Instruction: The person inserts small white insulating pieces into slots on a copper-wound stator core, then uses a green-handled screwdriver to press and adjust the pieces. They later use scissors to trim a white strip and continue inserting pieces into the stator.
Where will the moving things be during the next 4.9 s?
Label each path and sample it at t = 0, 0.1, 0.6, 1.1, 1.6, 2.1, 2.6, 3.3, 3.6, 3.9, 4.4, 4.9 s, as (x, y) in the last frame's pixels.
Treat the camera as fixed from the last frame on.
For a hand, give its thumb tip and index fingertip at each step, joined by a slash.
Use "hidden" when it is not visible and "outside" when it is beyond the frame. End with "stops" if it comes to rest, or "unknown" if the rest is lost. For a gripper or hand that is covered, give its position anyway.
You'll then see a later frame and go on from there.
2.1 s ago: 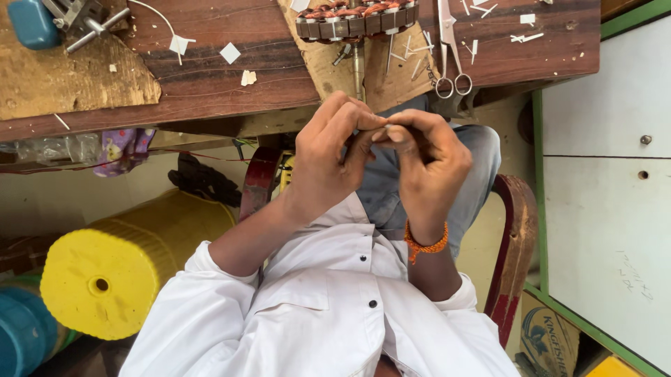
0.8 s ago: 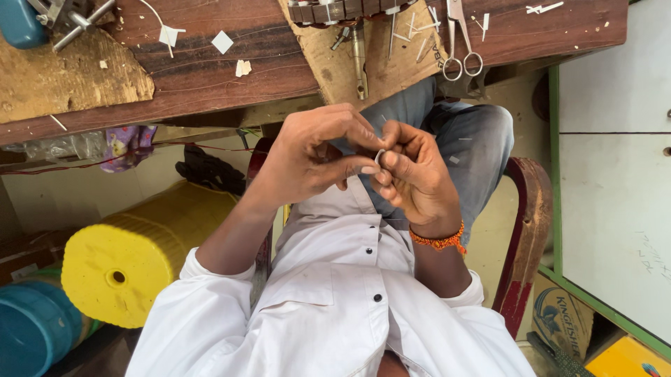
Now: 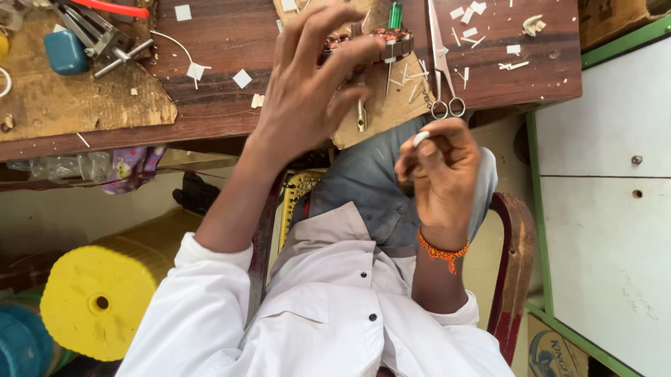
copper-wound stator core with shaft: (365, 48) (362, 57) (325, 22) (311, 5) (338, 28) (352, 41) (359, 52) (392, 35) (392, 42) (405, 50) (416, 39) (393, 73)
small white insulating piece: (420, 137) (442, 136) (347, 58) (329, 39) (362, 16) (375, 29) (383, 47) (405, 39) (410, 45) (427, 50) (441, 34) (409, 85)
left hand: (380, 96)/(378, 43) (373, 70)/(373, 1) (349, 41)/outside (334, 17)/outside (352, 37)/outside (363, 46)/(367, 5) (381, 56)/(383, 13) (395, 51)/(401, 14) (403, 57)/(406, 20) (415, 62)/(415, 32) (430, 49)/(420, 23) (409, 100)/(402, 51)
right hand: (426, 146)/(426, 138) (447, 136)/(451, 130) (355, 54)/(359, 59) (333, 31)/(341, 29) (375, 13)/(374, 6) (383, 27)/(387, 16) (392, 49)/(398, 40) (418, 41)/(417, 30) (421, 55)/(420, 41) (435, 59)/(435, 44) (448, 41)/(448, 23) (400, 92)/(419, 37)

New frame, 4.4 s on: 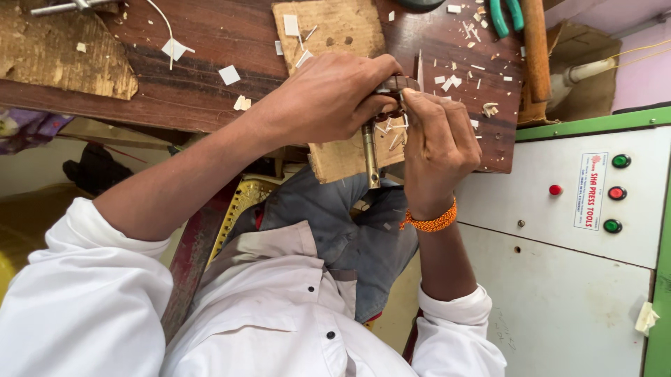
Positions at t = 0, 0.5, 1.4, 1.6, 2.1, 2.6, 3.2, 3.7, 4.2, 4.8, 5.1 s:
copper-wound stator core with shaft: (382, 92) (361, 120) (342, 100) (338, 108) (336, 97) (335, 86) (336, 87) (337, 87) (351, 91) (357, 45) (360, 39)
small white insulating piece: (403, 95) (372, 132) (348, 113) (344, 122) (341, 111) (347, 101) (346, 100) (343, 101) (354, 123) (370, 61) (376, 55)
left hand: (390, 104)/(385, 79) (370, 146)/(369, 101) (351, 119)/(339, 81) (350, 133)/(340, 87) (342, 123)/(341, 71) (349, 106)/(339, 64) (349, 109)/(335, 67) (335, 106)/(334, 66) (347, 127)/(346, 89) (361, 62)/(347, 33) (369, 52)/(365, 21)
right hand: (407, 101)/(411, 89) (364, 138)/(385, 93) (348, 111)/(364, 87) (339, 124)/(357, 92) (335, 112)/(351, 83) (341, 97)/(354, 70) (340, 96)/(348, 69) (342, 100)/(350, 65) (354, 124)/(362, 83) (370, 61)/(373, 21) (372, 59)/(381, 17)

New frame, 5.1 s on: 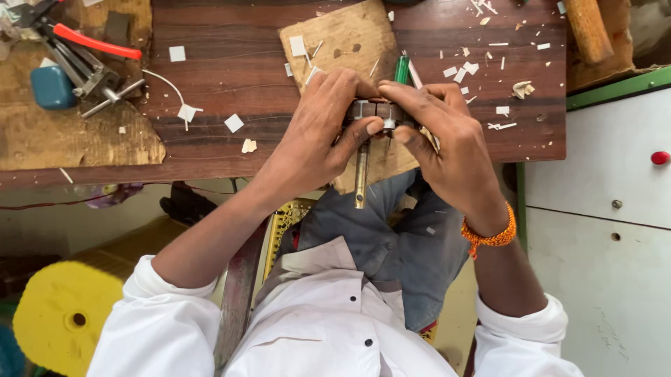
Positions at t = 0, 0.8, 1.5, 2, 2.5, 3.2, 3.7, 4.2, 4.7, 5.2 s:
copper-wound stator core with shaft: (370, 111) (357, 119) (367, 126) (369, 123) (370, 130) (366, 142) (368, 144) (349, 112) (343, 71) (349, 95)
small white insulating piece: (389, 124) (371, 128) (383, 137) (383, 133) (383, 142) (383, 166) (386, 166) hidden hidden hidden
green-handled screwdriver: (401, 79) (401, 79) (401, 79) (401, 79) (401, 79) (401, 79) (401, 79) (401, 79) (383, 85) (498, 135)
left hand: (382, 120)/(372, 92) (372, 134)/(359, 96) (378, 139)/(370, 102) (378, 136)/(366, 100) (386, 141)/(369, 108) (383, 169)/(370, 137) (385, 175)/(369, 147) (362, 134)/(338, 92) (351, 89)/(334, 52) (350, 114)/(345, 80)
right hand: (384, 131)/(388, 85) (368, 127)/(375, 95) (378, 138)/(383, 104) (378, 132)/(384, 102) (379, 142)/(388, 110) (382, 162)/(392, 128) (381, 165)/(389, 144) (423, 135)/(433, 110) (380, 91)/(399, 53) (504, 141)/(516, 111)

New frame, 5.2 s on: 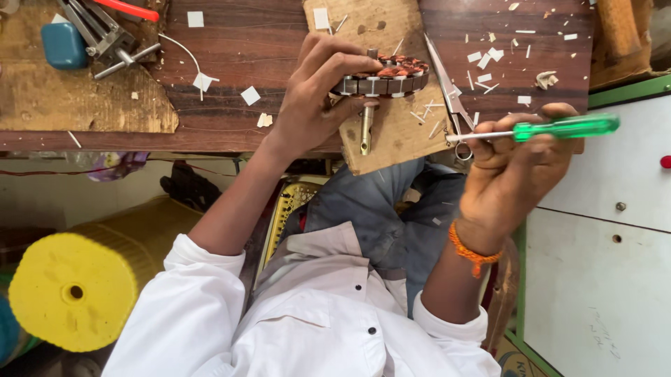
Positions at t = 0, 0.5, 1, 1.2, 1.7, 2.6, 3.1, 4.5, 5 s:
copper-wound stator core with shaft: (377, 81) (389, 82) (390, 79) (396, 84) (391, 81) (395, 83) (395, 82) (398, 80) (403, 82)
green-handled screwdriver: (533, 131) (479, 128) (508, 145) (491, 136) (461, 128) (452, 131) (456, 114) (469, 62) (473, 64)
left hand: (376, 100)/(376, 64) (412, 101)/(397, 69) (415, 98)/(393, 68) (411, 106)/(411, 68) (409, 102)/(406, 62) (404, 104)/(411, 58) (406, 110)/(409, 61) (404, 105)/(411, 62) (409, 104)/(414, 64)
right hand: (539, 138)/(551, 108) (466, 121)/(494, 109) (505, 145)/(516, 125) (487, 129)/(502, 115) (452, 114)/(468, 111) (454, 122)/(456, 108) (455, 119)/(455, 101) (459, 67)/(469, 44) (465, 82)/(477, 44)

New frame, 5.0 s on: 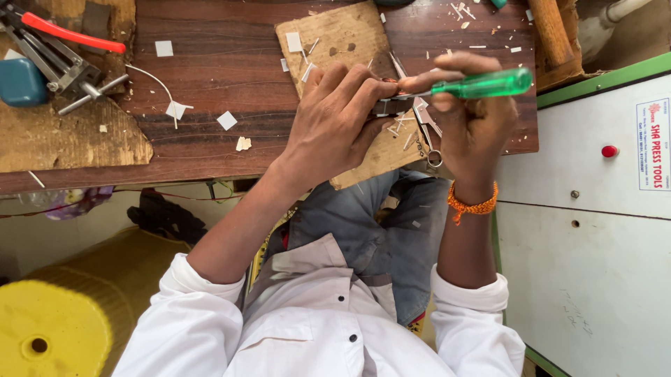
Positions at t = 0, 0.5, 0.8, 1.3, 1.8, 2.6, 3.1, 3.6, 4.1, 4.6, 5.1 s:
copper-wound stator core with shaft: (382, 102) (385, 102) (368, 99) (361, 98) (364, 102) (370, 101) stops
green-handled screwdriver: (453, 89) (456, 93) (497, 104) (447, 131) (431, 139) (434, 140) (443, 139) (438, 146) (461, 106) (454, 88) (446, 92)
left hand: (389, 121)/(391, 85) (389, 122)/(400, 82) (368, 120)/(372, 73) (355, 116)/(363, 76) (375, 121)/(374, 82) (382, 119)/(384, 82) (381, 118)/(380, 83) (384, 119)/(386, 83) (381, 121)/(393, 83) stops
right hand: (441, 100)/(447, 65) (443, 96)/(445, 79) (513, 104)/(500, 82) (452, 134)/(447, 112) (422, 140)/(424, 121) (427, 139)/(425, 121) (436, 140)/(435, 120) (429, 147)/(432, 128) (453, 103)/(452, 85) (439, 86)/(439, 66) (428, 90)/(430, 63)

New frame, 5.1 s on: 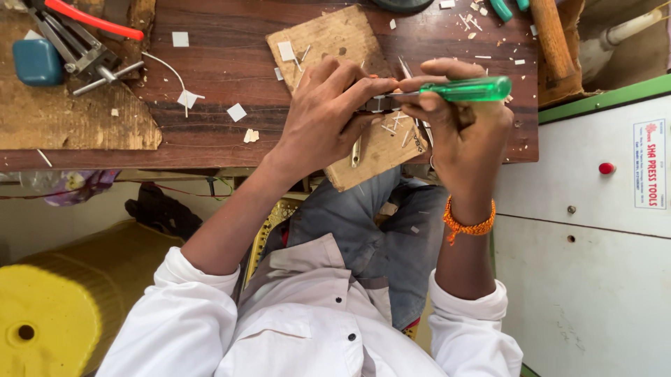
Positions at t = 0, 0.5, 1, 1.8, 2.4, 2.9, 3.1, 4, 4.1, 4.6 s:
copper-wound stator core with shaft: (371, 101) (371, 101) (390, 108) (389, 109) (392, 110) (394, 110) (391, 107) (396, 110) stops
green-handled screwdriver: (440, 92) (472, 101) (465, 142) (444, 148) (428, 167) (429, 159) (438, 149) (479, 147) (480, 138) (467, 128)
left hand: (380, 119)/(392, 79) (371, 129)/(384, 62) (388, 127)/(400, 94) (394, 129)/(411, 90) (389, 118)/(412, 86) (391, 120)/(413, 87) (389, 118)/(412, 84) (391, 117)/(416, 90) (395, 122)/(420, 81) (399, 129)/(406, 93)
right hand: (423, 89)/(427, 65) (477, 94)/(469, 77) (462, 140)/(464, 120) (431, 144)/(436, 130) (416, 161)/(427, 147) (418, 155)/(425, 140) (426, 143)/(432, 135) (476, 145)/(474, 134) (478, 136)/(475, 126) (459, 122)/(462, 112)

